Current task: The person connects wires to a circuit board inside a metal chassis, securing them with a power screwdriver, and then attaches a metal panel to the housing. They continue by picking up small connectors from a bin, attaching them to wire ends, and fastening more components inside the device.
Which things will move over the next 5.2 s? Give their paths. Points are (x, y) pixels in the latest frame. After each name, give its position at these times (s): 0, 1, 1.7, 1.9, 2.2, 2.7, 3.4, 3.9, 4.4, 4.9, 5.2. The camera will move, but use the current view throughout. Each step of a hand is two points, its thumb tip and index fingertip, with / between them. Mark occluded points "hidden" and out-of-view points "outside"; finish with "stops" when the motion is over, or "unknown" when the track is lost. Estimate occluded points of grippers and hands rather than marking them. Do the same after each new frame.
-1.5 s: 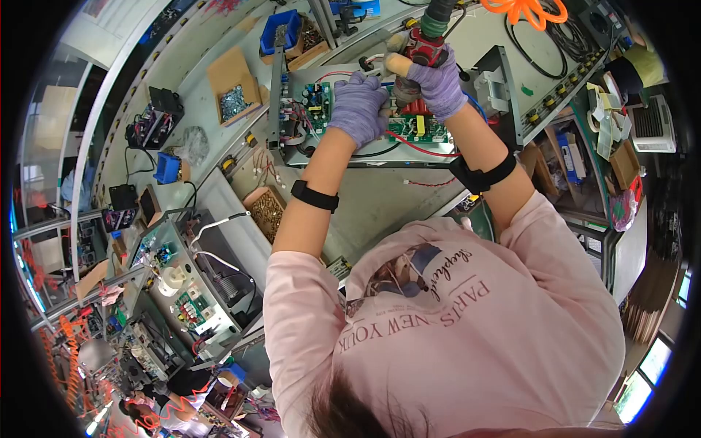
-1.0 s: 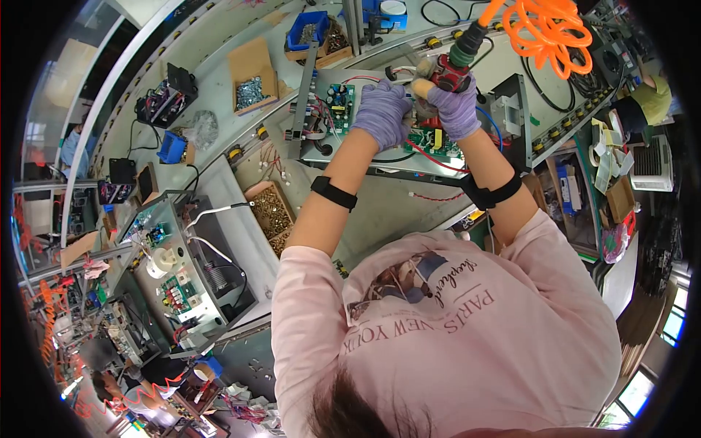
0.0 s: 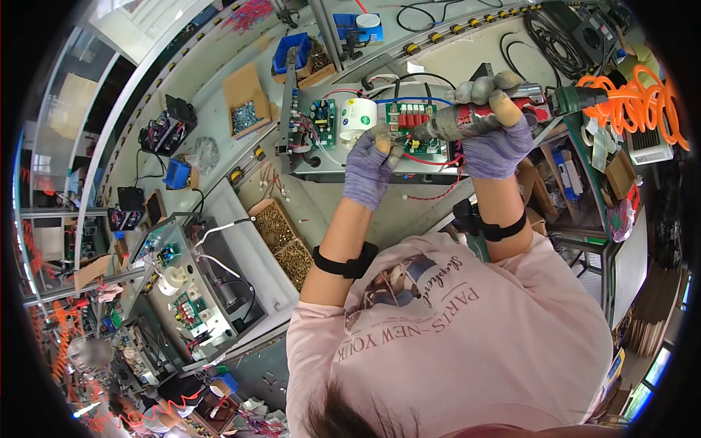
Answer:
red pneumatic screwdriver with orange coiled hose: (493, 115) (512, 106) (465, 84) (461, 82) (458, 81) (436, 78) (409, 68) (404, 66) (510, 137) (502, 223) (484, 221)
left hand: (383, 139)/(385, 126) (391, 103)/(387, 89) (381, 115)/(386, 107) (382, 115)/(386, 107) (383, 114)/(386, 106) (383, 112)/(382, 99) (381, 119)/(384, 103) (383, 116)/(379, 106) (392, 118)/(386, 102) (383, 226)/(380, 205) (344, 256)/(339, 243)
right hand: (499, 101)/(503, 81) (516, 93)/(515, 78) (449, 75)/(455, 62) (449, 73)/(456, 60) (443, 74)/(448, 61) (405, 82)/(418, 65) (378, 78)/(387, 64) (375, 81)/(381, 65) (490, 139)/(499, 111) (487, 220)/(499, 211) (470, 222)/(481, 213)

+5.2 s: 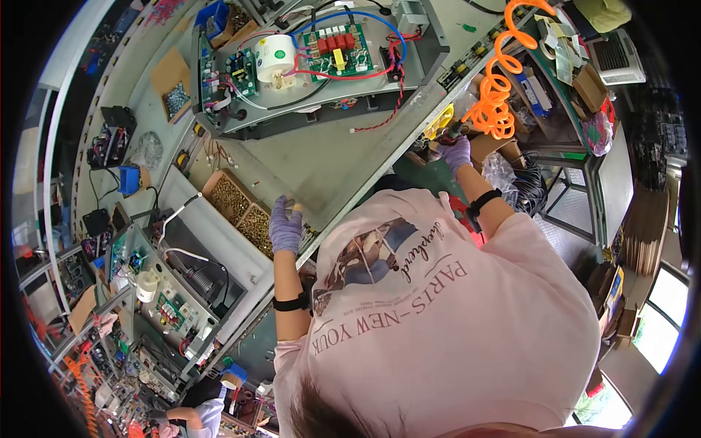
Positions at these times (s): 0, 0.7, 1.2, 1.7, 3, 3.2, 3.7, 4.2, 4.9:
red pneumatic screwdriver with orange coiled hose: (447, 141) (429, 150) hidden hidden hidden hidden hidden hidden hidden
red and black twisted wire with white connectors: hidden hidden hidden hidden (243, 188) (242, 174) (222, 181) (241, 171) (171, 217)
small green plastic piece: hidden hidden hidden hidden hidden hidden (289, 165) (302, 135) (266, 204)
left hand: (299, 207)/(290, 195) (308, 211)/(299, 203) (292, 200)/(283, 197) (221, 167)/(213, 167) (238, 200)/(230, 192) (237, 185)/(225, 176) (199, 195)/(194, 192) (192, 216)/(187, 210) (163, 278)/(161, 279)
right hand: (431, 144)/(441, 133) (417, 159)/(429, 153) (377, 116)/(380, 117) (384, 134)/(388, 140) (248, 195)/(227, 185) (256, 168)/(240, 160) (251, 197)/(228, 169) (260, 142)/(258, 139) (270, 208)/(263, 189)

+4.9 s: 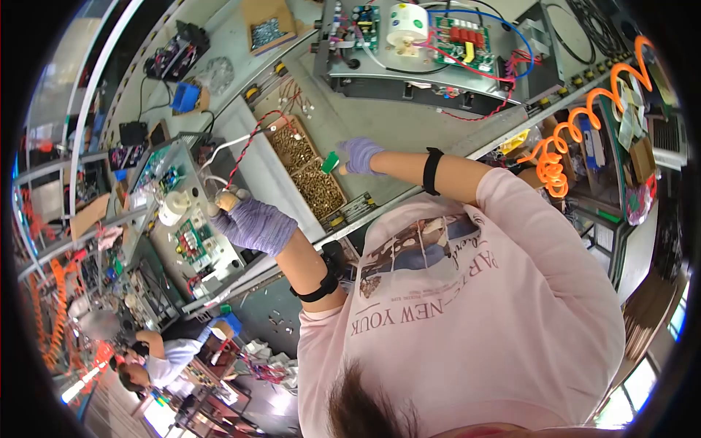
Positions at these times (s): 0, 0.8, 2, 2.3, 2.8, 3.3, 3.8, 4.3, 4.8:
red and black twisted wire with white connectors: (256, 131) (365, 98) (410, 44) (409, 47) (382, 43) (407, 73) (406, 60) (397, 17) (404, 16)
left hand: (220, 196)/(215, 197) (320, 160)/(324, 151) (314, 189)/(312, 186) (313, 188)/(312, 184) (348, 168)/(346, 156) (417, 151)/(410, 135) (421, 141)/(394, 121) (387, 157)/(363, 139) (379, 163)/(359, 145)
right hand: (343, 166)/(341, 145) (359, 100)/(351, 91) (364, 34)/(364, 27) (362, 34)/(366, 25) (386, 60)/(382, 42) (427, 107)/(424, 77) (437, 122)/(427, 114) (479, 58)/(468, 54) (474, 58)/(463, 55)

